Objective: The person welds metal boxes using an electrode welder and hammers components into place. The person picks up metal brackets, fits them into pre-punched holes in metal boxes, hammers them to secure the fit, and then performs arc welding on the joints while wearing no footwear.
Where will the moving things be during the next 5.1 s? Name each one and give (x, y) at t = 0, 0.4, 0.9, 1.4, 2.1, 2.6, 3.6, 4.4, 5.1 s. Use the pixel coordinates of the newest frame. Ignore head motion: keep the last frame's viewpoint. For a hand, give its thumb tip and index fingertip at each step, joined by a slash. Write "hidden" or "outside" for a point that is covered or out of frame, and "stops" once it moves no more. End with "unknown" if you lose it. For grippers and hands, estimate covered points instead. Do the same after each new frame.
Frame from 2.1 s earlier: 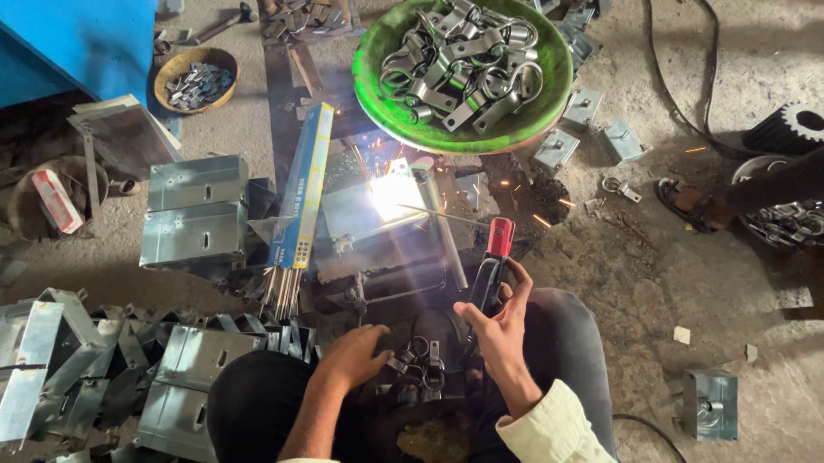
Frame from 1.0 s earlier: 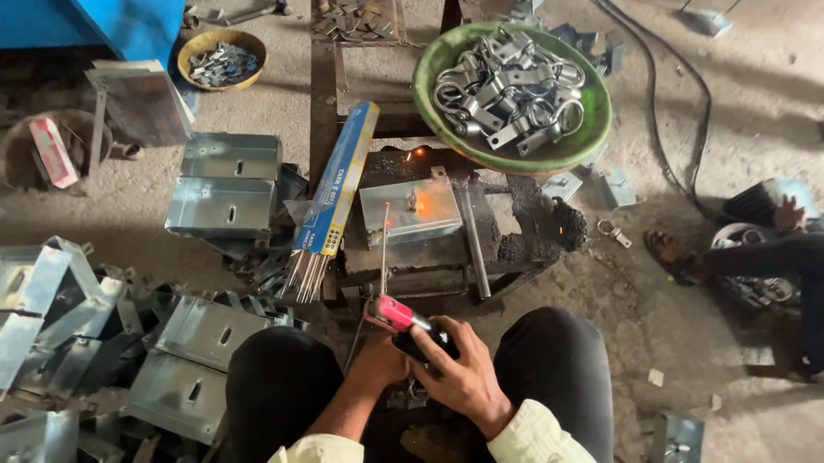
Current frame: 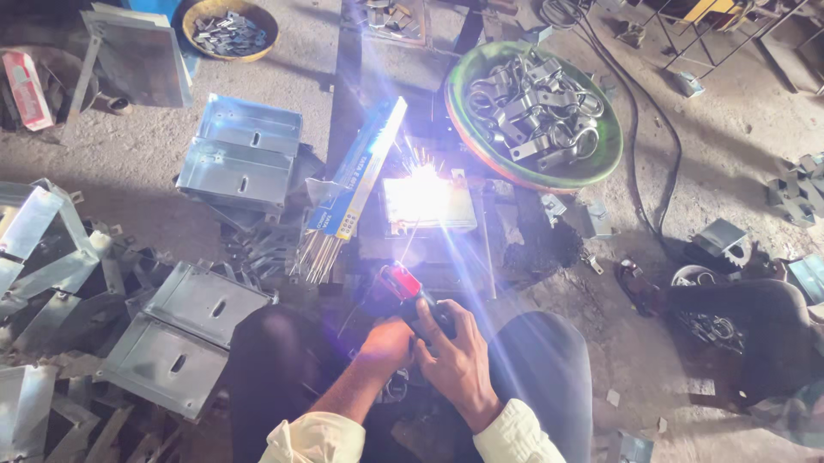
red and black electrode holder with rod: (415, 296) (413, 293) (414, 291) (411, 292) (508, 311) (598, 392) hidden (634, 385) (634, 385)
galvanized metal box: (429, 205) (429, 205) (429, 205) (429, 205) (429, 205) (429, 205) (692, 315) (693, 360) hidden
left hand: (417, 348)/(416, 344) (413, 350)/(418, 343) (413, 349)/(414, 346) (413, 352)/(413, 346) (404, 339)/(417, 316) (384, 245)/(369, 173) (672, 400)/(636, 349) (277, 297)/(270, 289) (178, 368)/(152, 358)
right hand: (421, 342)/(419, 299) (416, 339)/(421, 297) (418, 339)/(422, 296) (417, 340)/(420, 296) (475, 336)/(513, 314) (607, 386)/(580, 382) (641, 376)/(642, 370) (713, 361)/(708, 364) (459, 302)/(448, 283)

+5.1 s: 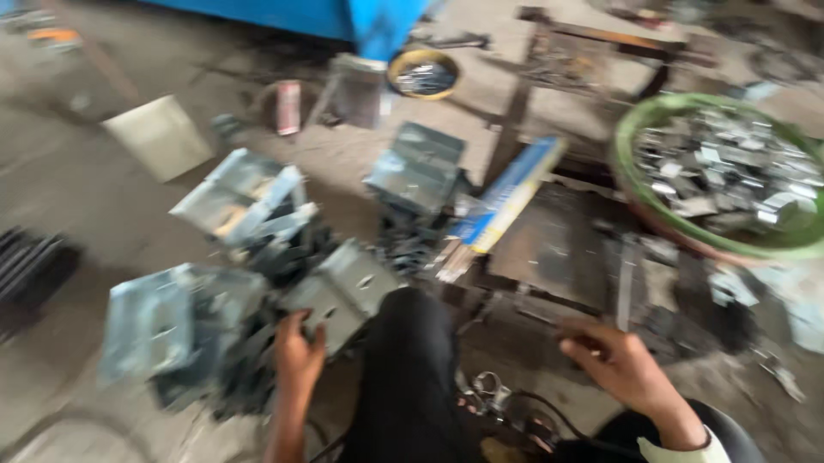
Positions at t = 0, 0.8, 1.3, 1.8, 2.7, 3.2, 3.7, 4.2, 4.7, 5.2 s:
galvanized metal box: (152, 324) (244, 254) (525, 216) (592, 279) (565, 296) (572, 302) (575, 295) (575, 299) (570, 301) (577, 297)
steel bracket with ring: hidden hidden hidden hidden (741, 219) (557, 283) (569, 300) (565, 299) (566, 299) (580, 301)
metal-handled hammer: (626, 280) (626, 280) (626, 280) (626, 280) (626, 280) (626, 280) (626, 280) (642, 283) (636, 302) (649, 401)
left hand: (322, 323)/(309, 310) (229, 270)/(227, 261) (527, 239)/(530, 226) (558, 327)/(577, 297) (576, 350)/(572, 337) (536, 277)/(552, 281) (577, 325)/(572, 316) (575, 351)/(576, 317) (563, 354)/(571, 325) (566, 347)/(575, 333)
right hand: (572, 345)/(565, 323) (538, 359)/(540, 340) (571, 326)/(572, 314) (631, 329)/(636, 309) (727, 218)/(727, 222) (585, 315)/(595, 294) (572, 310)/(578, 296) (618, 291)/(627, 292) (618, 334)/(618, 330) (620, 430)/(640, 403)

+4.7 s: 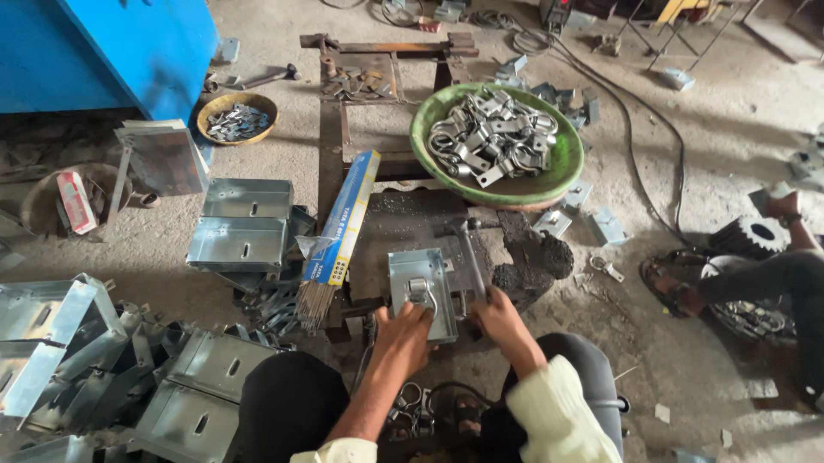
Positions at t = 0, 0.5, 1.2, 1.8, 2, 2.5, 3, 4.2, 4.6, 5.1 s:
galvanized metal box: (421, 293) (424, 288) (425, 294) (424, 288) (421, 289) (414, 249) (407, 245) stops
steel bracket with ring: (418, 293) (429, 290) (428, 292) (422, 295) (417, 297) (420, 282) (424, 267) stops
metal-handled hammer: (474, 270) (498, 354) (560, 285) (476, 291) (443, 310) (510, 312) (467, 300) (453, 279) (468, 288) (461, 280)
left hand: (433, 343)/(431, 314) (432, 336)/(435, 320) (439, 345)/(436, 312) (437, 343)/(431, 330) (435, 349)/(429, 327) (420, 226)/(406, 247) (412, 201)/(396, 223) (410, 198)/(398, 226) (409, 197)/(401, 218) (408, 201)/(397, 227)
right hand: (473, 302)/(473, 298) (490, 388)/(497, 357) (537, 330)/(525, 319) (478, 331)/(486, 300) (456, 334)/(457, 305) (497, 334)/(516, 307) (463, 337)/(474, 310) (459, 310)/(461, 286) (465, 318)/(472, 294) (463, 303)/(466, 284)

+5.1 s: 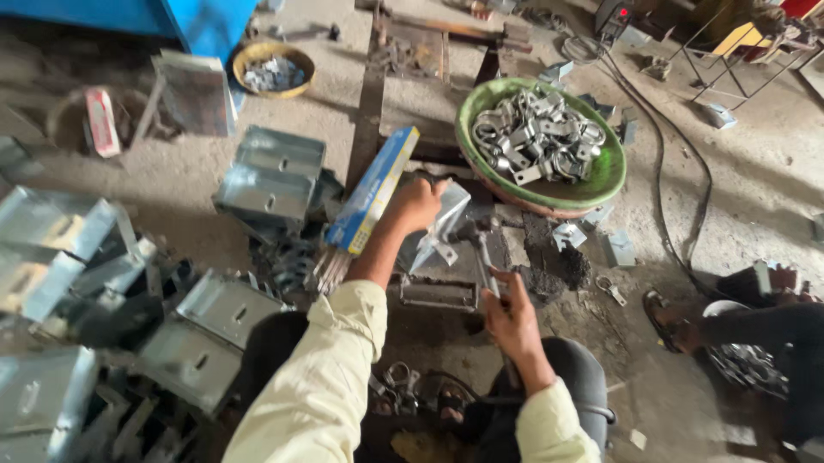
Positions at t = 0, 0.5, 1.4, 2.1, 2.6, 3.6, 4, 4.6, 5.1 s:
red and black electrode holder with rod: (609, 417) (612, 421) (616, 428) (618, 299) (524, 294) (507, 296) stops
galvanized metal box: (434, 224) (413, 203) (417, 229) stops
steel bracket with ring: (445, 251) (418, 197) (422, 218) stops
left hand: (445, 185)/(428, 208) (391, 220)/(403, 216) (415, 214)/(416, 207) stops
right hand: (484, 296)/(489, 278) (479, 270)/(488, 255) (629, 401)/(609, 392) (592, 329)/(627, 305) (483, 317)/(536, 301) (471, 324)/(519, 303) stops

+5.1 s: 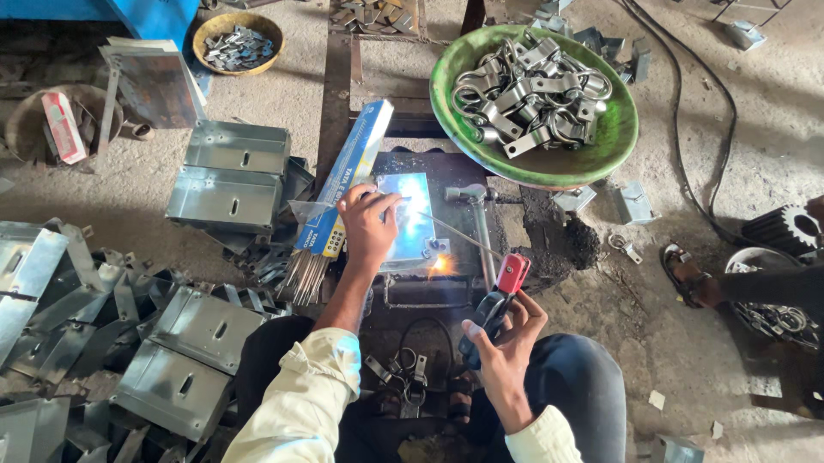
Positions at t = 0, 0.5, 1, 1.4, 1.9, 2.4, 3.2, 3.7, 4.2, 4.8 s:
red and black electrode holder with rod: (502, 293) (501, 293) (507, 293) (500, 293) (498, 294) (521, 300) (660, 430) (652, 429) stops
galvanized metal box: (406, 221) (402, 222) (405, 221) (404, 221) (403, 222) (398, 225) (407, 220) (425, 222) (445, 251) (478, 273)
steel bracket with ring: (406, 206) (406, 206) (406, 207) (404, 208) (401, 212) (398, 216) (410, 208) (434, 211) (444, 237) (475, 268)
left hand: (396, 206)/(399, 198) (394, 206)/(398, 198) (395, 205)/(399, 196) (396, 205)/(398, 197) (391, 208)/(396, 199) (392, 206)/(395, 199) (426, 252)/(373, 229) (443, 261)/(384, 224) (373, 266)/(438, 272) (396, 288)/(469, 292)
right hand: (468, 325)/(515, 295) (468, 324)/(516, 292) (471, 320)/(522, 293) (464, 323)/(514, 293) (464, 327)/(513, 297) (484, 320)/(541, 295) (683, 424)/(665, 422) (656, 439)/(654, 435) (605, 396)/(603, 380) (520, 293)/(579, 265)

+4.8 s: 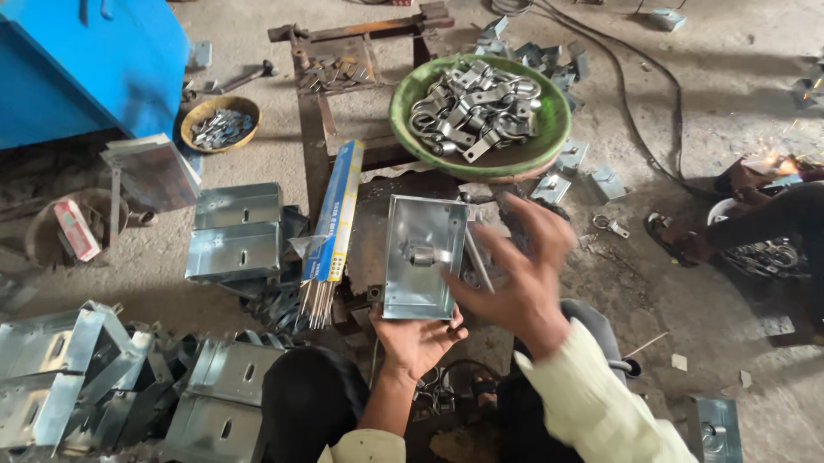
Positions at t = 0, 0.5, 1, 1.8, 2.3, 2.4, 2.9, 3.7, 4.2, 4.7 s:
red and black electrode holder with rod: (631, 369) (631, 369) (655, 326) (500, 281) (491, 279) (485, 279) (487, 278) (491, 271) (493, 270) (458, 292)
galvanized metal box: (424, 257) (418, 233) (398, 234) stops
steel bracket with ring: (422, 255) (406, 208) (400, 229) stops
left hand: (377, 295)/(441, 286) (401, 273)/(373, 237) (379, 296)/(360, 261) (407, 319)/(395, 305) (370, 287)/(351, 281) (364, 286)/(343, 276) (363, 289)/(345, 277) (365, 292)/(351, 282) (361, 290)/(347, 282) (317, 287)/(308, 283)
right hand: (465, 268)/(491, 229) (662, 380)/(631, 416) (684, 325)/(660, 305) (471, 312)/(513, 277) (462, 313)/(504, 276) (456, 313)/(498, 276) (459, 310)/(497, 275) (473, 301)/(499, 273) (488, 296)/(508, 268) (455, 348)/(494, 279)

